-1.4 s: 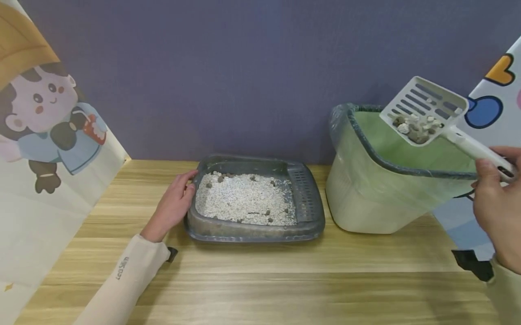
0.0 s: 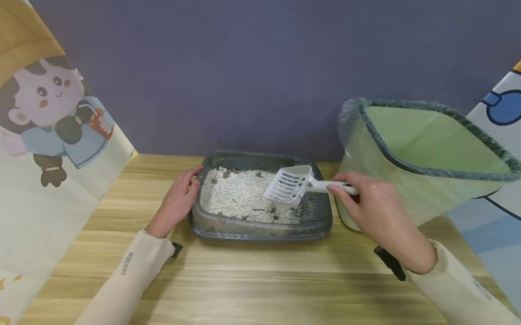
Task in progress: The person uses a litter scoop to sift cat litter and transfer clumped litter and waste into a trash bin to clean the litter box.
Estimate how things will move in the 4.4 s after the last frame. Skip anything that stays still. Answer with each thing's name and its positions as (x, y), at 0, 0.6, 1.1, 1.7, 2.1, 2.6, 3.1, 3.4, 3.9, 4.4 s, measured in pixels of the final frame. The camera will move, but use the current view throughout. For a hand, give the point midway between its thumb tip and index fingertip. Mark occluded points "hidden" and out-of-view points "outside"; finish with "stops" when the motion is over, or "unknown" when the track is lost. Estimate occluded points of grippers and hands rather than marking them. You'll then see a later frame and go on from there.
white slotted litter scoop: (303, 185) (272, 199) (246, 206) (243, 205) (244, 209) (252, 181) (268, 162) (275, 161) (280, 163) (280, 158)
right hand: (336, 185) (294, 192) (271, 210) (271, 206) (278, 218) (291, 200) (313, 186) (322, 182) stops

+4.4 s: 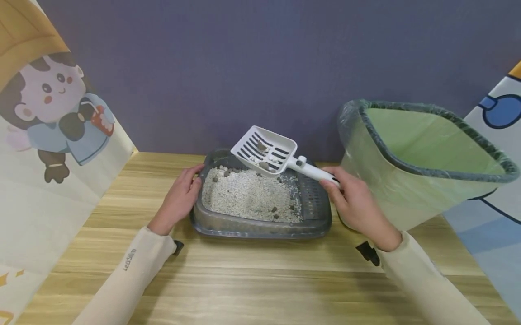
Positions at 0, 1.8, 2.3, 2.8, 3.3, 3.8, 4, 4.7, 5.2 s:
white slotted litter scoop: (282, 157) hidden (315, 162) (281, 175) (273, 169) (261, 175) (253, 176) (240, 178) (246, 177)

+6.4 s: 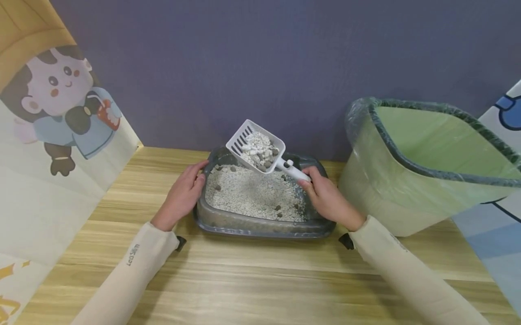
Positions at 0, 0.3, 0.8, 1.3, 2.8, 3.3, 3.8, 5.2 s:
white slotted litter scoop: (271, 156) (272, 164) (284, 182) (278, 186) hidden hidden (379, 128) (245, 172)
right hand: (302, 179) (306, 179) (314, 187) (315, 195) unknown

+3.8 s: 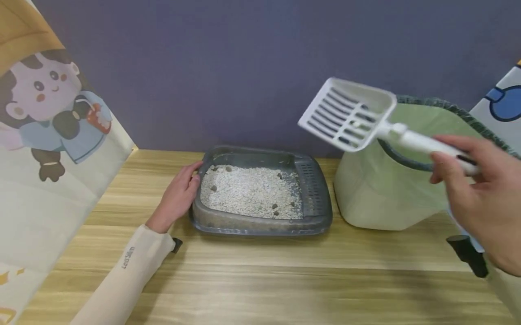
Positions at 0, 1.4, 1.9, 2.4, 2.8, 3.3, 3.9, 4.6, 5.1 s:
white slotted litter scoop: (372, 124) (240, 172) (236, 176) (234, 175) (249, 170) (264, 166) (283, 137) (324, 109) (457, 108)
right hand: (420, 149) (263, 167) (259, 175) (264, 179) (282, 177) (300, 175) (328, 151) (383, 129) outside

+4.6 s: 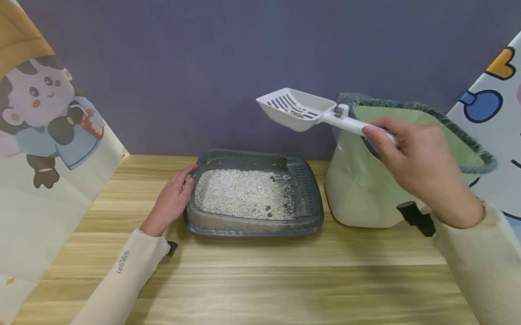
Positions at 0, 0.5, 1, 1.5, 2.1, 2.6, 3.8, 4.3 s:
white slotted litter scoop: (317, 113) (434, 111) (434, 122) (417, 89) (286, 197) (273, 192) (271, 177) (266, 173)
right hand: (371, 131) (502, 123) (502, 133) (472, 123) (303, 194) (300, 192) (292, 187) (297, 179)

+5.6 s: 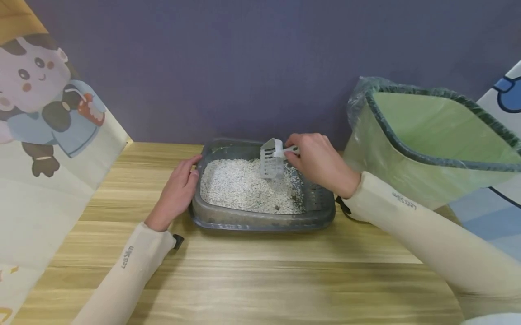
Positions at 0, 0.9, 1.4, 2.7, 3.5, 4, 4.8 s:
white slotted litter scoop: (275, 155) (285, 156) (266, 161) (287, 170) (267, 173) (262, 174) (251, 167)
right hand: (287, 151) (257, 175) (281, 171) (308, 168) (290, 181) (282, 183) (275, 162)

